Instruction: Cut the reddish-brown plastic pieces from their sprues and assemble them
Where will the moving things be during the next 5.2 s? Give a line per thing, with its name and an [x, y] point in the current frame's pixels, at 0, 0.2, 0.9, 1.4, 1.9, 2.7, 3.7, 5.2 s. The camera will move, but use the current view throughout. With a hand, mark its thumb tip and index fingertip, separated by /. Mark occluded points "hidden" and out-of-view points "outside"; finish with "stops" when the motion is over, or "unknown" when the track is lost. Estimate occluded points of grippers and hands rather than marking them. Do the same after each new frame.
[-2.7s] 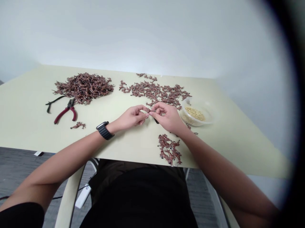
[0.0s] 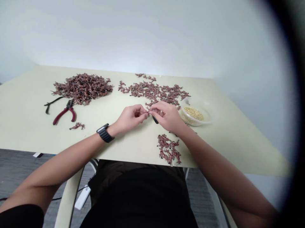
right hand: [152, 112]/[151, 113] [151, 113]/[151, 114] [153, 110]/[149, 105] [153, 111]/[149, 109] [152, 112]/[148, 112] [151, 111]/[148, 111] [149, 113]/[148, 114] [151, 111]/[148, 111]

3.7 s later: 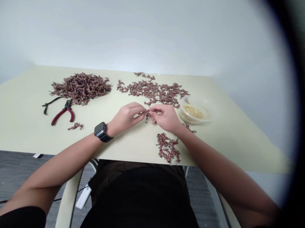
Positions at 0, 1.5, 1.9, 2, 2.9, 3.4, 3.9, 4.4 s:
small reddish-brown plastic piece: [147, 115] [146, 114] [126, 92] [120, 89] [122, 91] [138, 104] stops
left hand: [146, 115]/[148, 115] [149, 113]/[149, 114] [129, 94]/[129, 93] [121, 89]/[121, 89] [124, 92]/[124, 93] [139, 100]/[138, 101] [141, 102]/[139, 101] [141, 102]/[139, 101]
right hand: [148, 112]/[147, 114] [150, 110]/[147, 110] [142, 114]/[141, 112] [133, 118]/[131, 119] [129, 121]/[123, 123] [145, 104]/[145, 105] stops

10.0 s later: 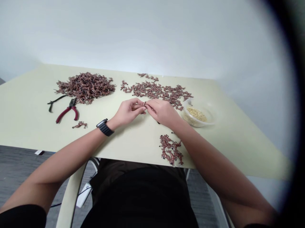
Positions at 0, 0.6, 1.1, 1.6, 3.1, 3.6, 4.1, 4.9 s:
small reddish-brown plastic piece: [144, 106] [144, 108] [145, 105] [145, 107] [144, 104] [144, 103] [138, 100] [144, 108]
black-handled pliers: [158, 120] [158, 120] [158, 120] [158, 120] [158, 120] [158, 120] [156, 112] [153, 101]
left hand: [147, 109]/[144, 107] [148, 111]/[145, 110] [146, 110]/[145, 108] [148, 109]/[145, 108] [147, 107]/[144, 103] [145, 108]/[144, 104] [140, 99]/[139, 99] [145, 106]/[145, 108]
right hand: [149, 107]/[146, 110] [148, 109]/[148, 113] [148, 107]/[147, 111] [147, 106]/[149, 111] [149, 103]/[146, 104] [144, 103]/[146, 107] [153, 112]/[159, 115] [156, 97]/[157, 103]

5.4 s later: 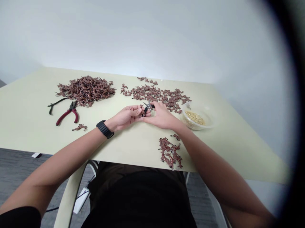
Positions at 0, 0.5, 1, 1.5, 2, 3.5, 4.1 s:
small reddish-brown plastic piece: [142, 111] [141, 108] [142, 108] [139, 103] [141, 103] [142, 105] [143, 110]
black-handled pliers: [149, 108] [147, 108] [148, 108] [159, 110] [156, 112] [159, 108] [156, 111]
left hand: [145, 110]/[144, 113] [144, 109]/[143, 111] [143, 106]/[143, 109] [143, 107]/[141, 105] [141, 108]/[141, 105] [143, 104]/[142, 103] [144, 105]/[145, 110]
right hand: [142, 119]/[150, 105] [144, 116]/[148, 106] [147, 111]/[147, 109] [155, 109]/[156, 110] [152, 112]/[154, 116] [155, 109]/[155, 112] [153, 113]/[152, 110]

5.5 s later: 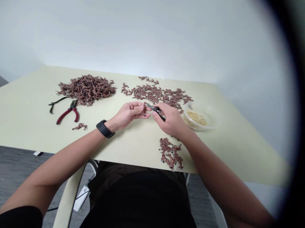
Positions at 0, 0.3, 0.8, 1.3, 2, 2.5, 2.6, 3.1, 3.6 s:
left hand: [145, 107]/[144, 111] [146, 107]/[144, 111] [142, 109]/[144, 103] [145, 107]/[144, 110] [145, 109]/[144, 106] [145, 110]/[144, 110] [146, 110]/[144, 111] [145, 109]/[144, 105] [147, 110]/[143, 110]
right hand: [154, 113]/[154, 112] [153, 114]/[155, 115] [151, 110]/[153, 120] [153, 114]/[154, 115] [153, 111]/[155, 119] [154, 115]/[155, 116] [153, 115]/[155, 116] [154, 110]/[156, 118] [154, 115]/[154, 114]

